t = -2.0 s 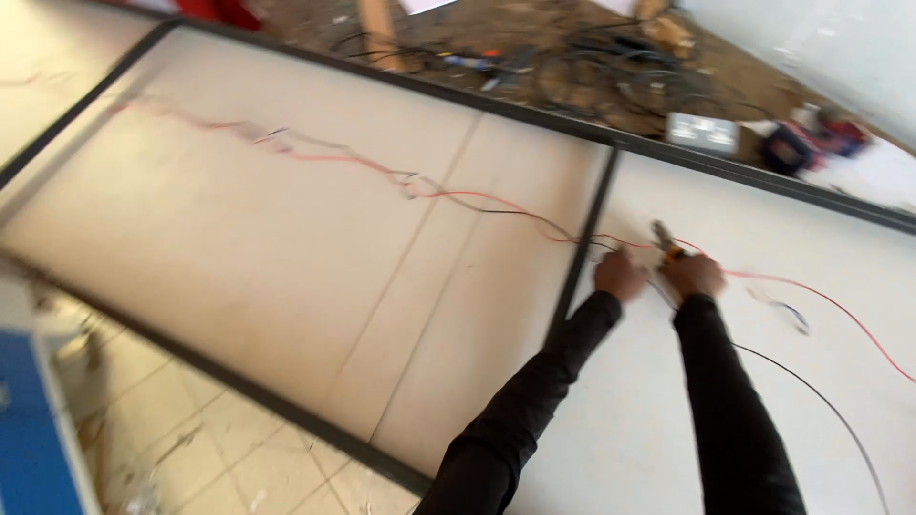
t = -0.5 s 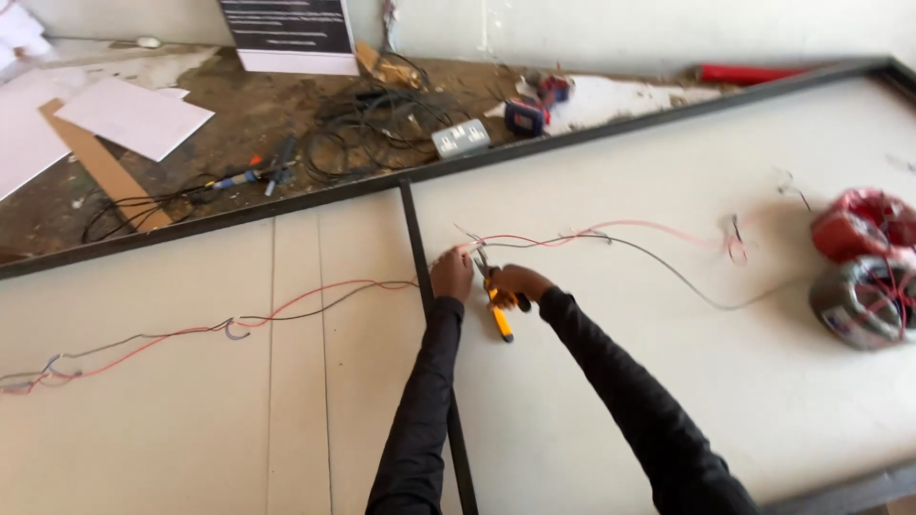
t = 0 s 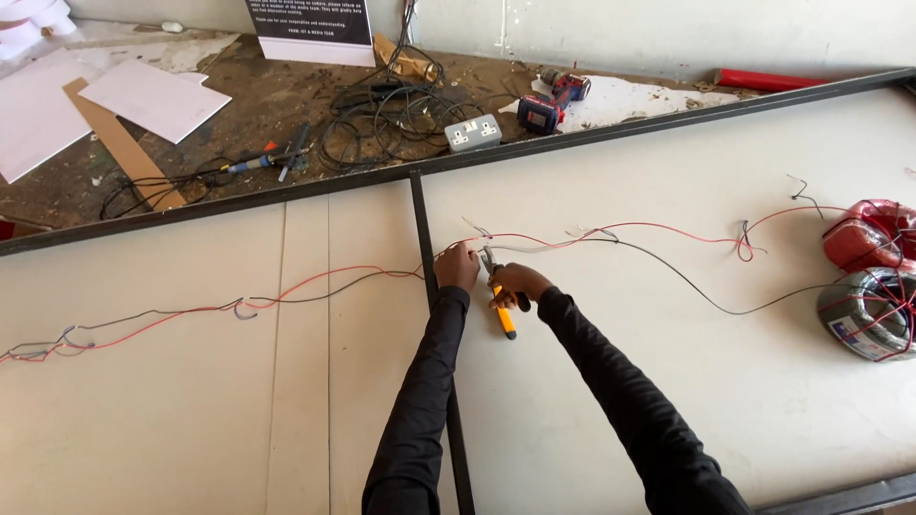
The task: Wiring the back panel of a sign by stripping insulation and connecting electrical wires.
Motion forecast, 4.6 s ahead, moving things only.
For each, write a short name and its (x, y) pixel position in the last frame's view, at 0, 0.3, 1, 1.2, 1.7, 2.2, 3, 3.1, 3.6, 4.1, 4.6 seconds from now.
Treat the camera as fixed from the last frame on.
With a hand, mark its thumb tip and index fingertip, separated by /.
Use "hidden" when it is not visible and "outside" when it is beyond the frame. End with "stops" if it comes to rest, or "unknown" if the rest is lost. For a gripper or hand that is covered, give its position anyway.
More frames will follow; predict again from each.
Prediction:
yellow-handled wire stripper: (499, 295) (496, 287) (502, 257) (489, 257) (496, 258) (496, 252) (570, 298) stops
long red wire: (484, 237) (474, 237) (462, 240) (459, 247) (471, 248) (461, 242) (473, 234) (465, 235) (469, 247) (468, 237) (466, 231)
long black wire: (479, 249) (480, 255) (463, 259) (462, 253) (469, 254) (466, 258) (476, 242) (468, 239) (471, 253) (469, 244) (466, 237)
left hand: (475, 251)/(470, 257) (479, 256)/(475, 259) (471, 267)/(473, 258) (442, 263)/(456, 254) (444, 264)/(453, 262) (445, 271)/(453, 267) (463, 242)/(462, 238) (458, 234)/(456, 233) (468, 246)/(455, 249) (469, 242)/(459, 245) (462, 228)/(461, 238)
right hand: (490, 285)/(495, 289) (485, 278)/(489, 282) (493, 274)/(506, 259) (495, 277)/(504, 264) (496, 263)/(506, 256) (497, 259)/(507, 254) (520, 273)/(519, 269) (501, 269)/(498, 261) (466, 245)/(469, 247) (468, 241)/(470, 243) (467, 241)/(466, 235)

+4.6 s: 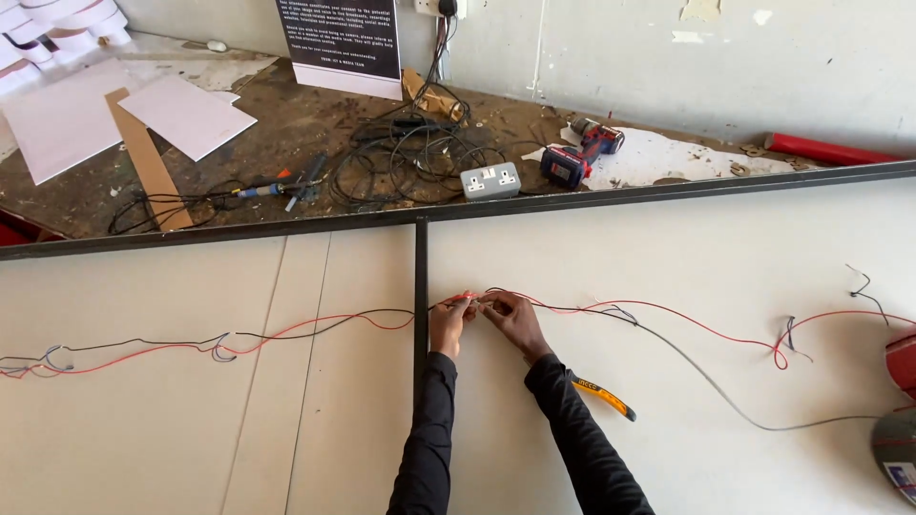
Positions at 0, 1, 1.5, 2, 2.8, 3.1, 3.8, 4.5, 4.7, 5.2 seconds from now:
left hand: (473, 289)/(472, 299) (488, 293)/(480, 292) (481, 294)/(479, 295) (490, 295)/(489, 297) (486, 300)/(487, 305) (489, 303)/(489, 308) (481, 298)/(476, 330) (492, 326)/(489, 309) (496, 317)/(491, 310) (491, 318)/(491, 311)
right hand: (475, 308)/(477, 300) (492, 297)/(488, 307) (490, 300)/(492, 304) (502, 303)/(498, 312) (490, 310)/(490, 309) (489, 312)/(489, 301) (493, 312)/(493, 308) (491, 307)/(491, 312) (494, 306)/(494, 314) (494, 304)/(499, 306)

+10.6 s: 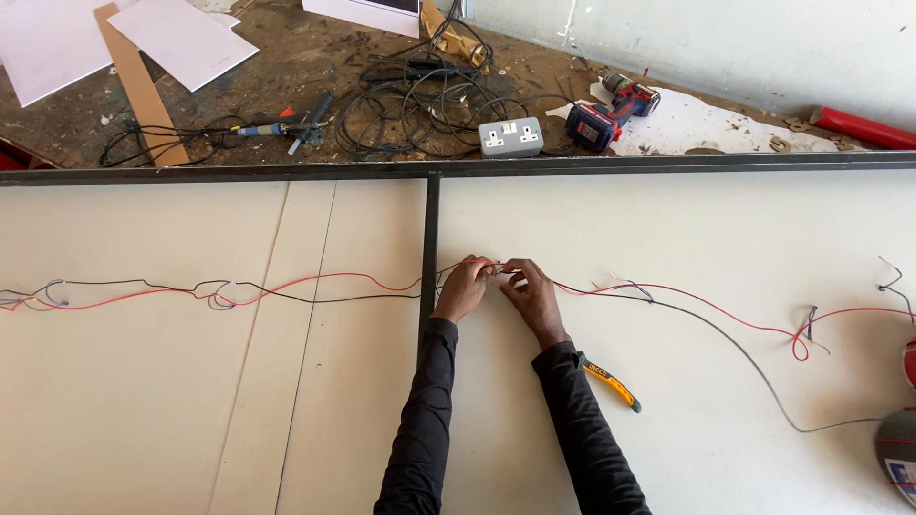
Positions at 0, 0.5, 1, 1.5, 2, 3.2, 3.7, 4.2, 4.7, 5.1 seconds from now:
right hand: (496, 282)/(500, 271) (508, 269)/(511, 274) (506, 272)/(507, 270) (504, 274)/(504, 271) (514, 269)/(512, 267) (500, 267)/(498, 269) (500, 280)/(508, 260) (498, 271)/(499, 274) (506, 268)/(504, 269) (500, 275)/(502, 271)

